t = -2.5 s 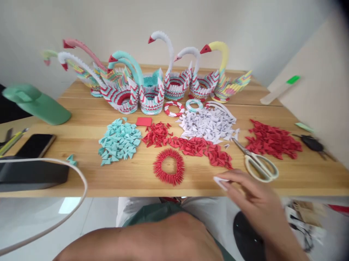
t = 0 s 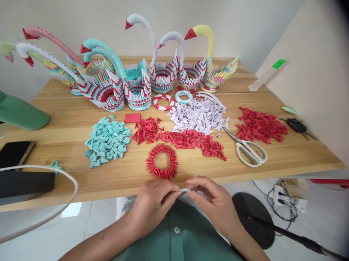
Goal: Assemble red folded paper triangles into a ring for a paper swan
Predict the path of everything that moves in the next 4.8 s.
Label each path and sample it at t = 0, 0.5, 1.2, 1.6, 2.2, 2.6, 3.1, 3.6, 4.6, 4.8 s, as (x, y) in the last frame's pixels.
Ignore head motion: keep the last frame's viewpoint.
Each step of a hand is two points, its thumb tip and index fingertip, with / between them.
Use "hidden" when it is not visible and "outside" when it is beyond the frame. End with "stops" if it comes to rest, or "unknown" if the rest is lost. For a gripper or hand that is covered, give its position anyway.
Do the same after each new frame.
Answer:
white folded paper triangle: (184, 191) (190, 191) (178, 188) (173, 186) (168, 181) stops
left hand: (179, 190)/(179, 197) (180, 205)/(177, 211) (163, 167)/(166, 170) (164, 168)/(160, 173) (164, 170)/(158, 172) (165, 170)/(157, 173) (166, 170)/(158, 172) (168, 170)/(161, 173) stops
right hand: (188, 190)/(186, 186) (187, 190)/(187, 195) (176, 188)/(174, 188) (175, 185)/(172, 187) (171, 183)/(168, 186) (169, 182)/(167, 185) (169, 182)/(168, 185) (170, 180)/(168, 185) (173, 178)/(170, 182) (171, 177)/(169, 181)

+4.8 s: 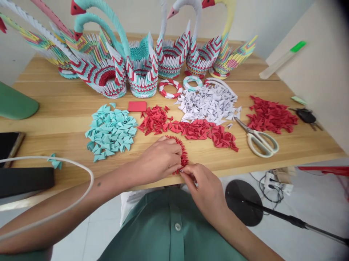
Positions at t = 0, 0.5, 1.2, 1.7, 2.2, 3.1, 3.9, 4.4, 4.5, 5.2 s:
white folded paper triangle: (182, 172) (168, 174) stops
red folded paper triangle: hidden hidden hidden hidden hidden hidden (239, 149) (227, 175) (224, 177) (202, 199)
left hand: (183, 162)/(175, 168) (185, 162)/(177, 165) (191, 171)/(188, 157) (186, 171)/(188, 156) (179, 168)/(185, 152) (169, 168)/(180, 157) (170, 175)/(183, 171) (224, 178)/(219, 175) (223, 176)/(218, 180) (200, 202)/(195, 223)
right hand: (186, 170)/(183, 174) (213, 168)/(209, 165) (218, 165)/(213, 160) (201, 161)/(192, 154) (195, 163)/(184, 156) (213, 171)/(205, 166) (244, 154)/(238, 151) (229, 175)/(225, 174) (228, 177)/(225, 178) (207, 199)/(207, 210)

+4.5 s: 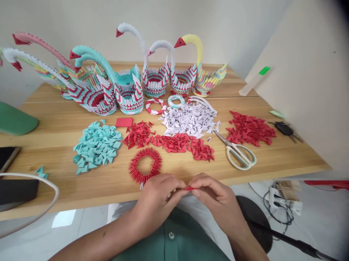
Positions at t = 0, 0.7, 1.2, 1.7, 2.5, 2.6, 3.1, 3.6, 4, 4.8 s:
red folded paper triangle: (189, 188) (170, 211) (164, 208) (162, 181) (158, 178) stops
left hand: (187, 188)/(185, 192) (166, 214)/(159, 236) (161, 210)/(156, 228) (149, 169)/(151, 175) (152, 166)/(153, 174) stops
right hand: (193, 188)/(191, 189) (175, 211)/(177, 224) (169, 206)/(168, 216) (165, 180)/(165, 184) (162, 176)/(161, 180) stops

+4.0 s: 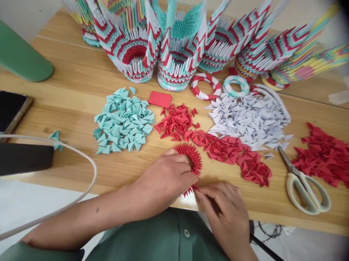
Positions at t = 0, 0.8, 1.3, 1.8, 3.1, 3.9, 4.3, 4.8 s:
spiky red paper ring: (185, 168) (185, 168) (187, 167) (187, 167) (188, 169) (190, 171) (194, 172) (194, 170)
left hand: (196, 177)/(191, 185) (197, 180)/(193, 187) (199, 192)/(194, 189) (200, 188)/(195, 189) (199, 189)/(195, 189) (201, 191)/(199, 191) (199, 190)/(203, 189) (195, 182)/(200, 188)
right hand: (200, 189)/(199, 194) (201, 188)/(200, 193) (202, 189)/(200, 192) (203, 189)/(201, 193) (206, 191)/(203, 192) (205, 190)/(201, 191) (207, 191)/(202, 195) (203, 190)/(201, 195)

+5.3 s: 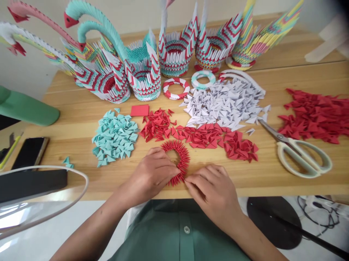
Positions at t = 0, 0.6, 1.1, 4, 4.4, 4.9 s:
red folded paper triangle: hidden hidden hidden (276, 177) (239, 207) (231, 206)
left hand: (178, 173)/(180, 176) (176, 171)/(180, 177) (173, 167)/(179, 172) (267, 248)/(256, 255) (256, 218)/(241, 216) (224, 203)/(229, 210)
right hand: (189, 178)/(188, 184) (187, 175)/(187, 183) (186, 178)/(184, 180) (268, 177)/(265, 175) (240, 207)/(241, 209) (239, 206)/(237, 209)

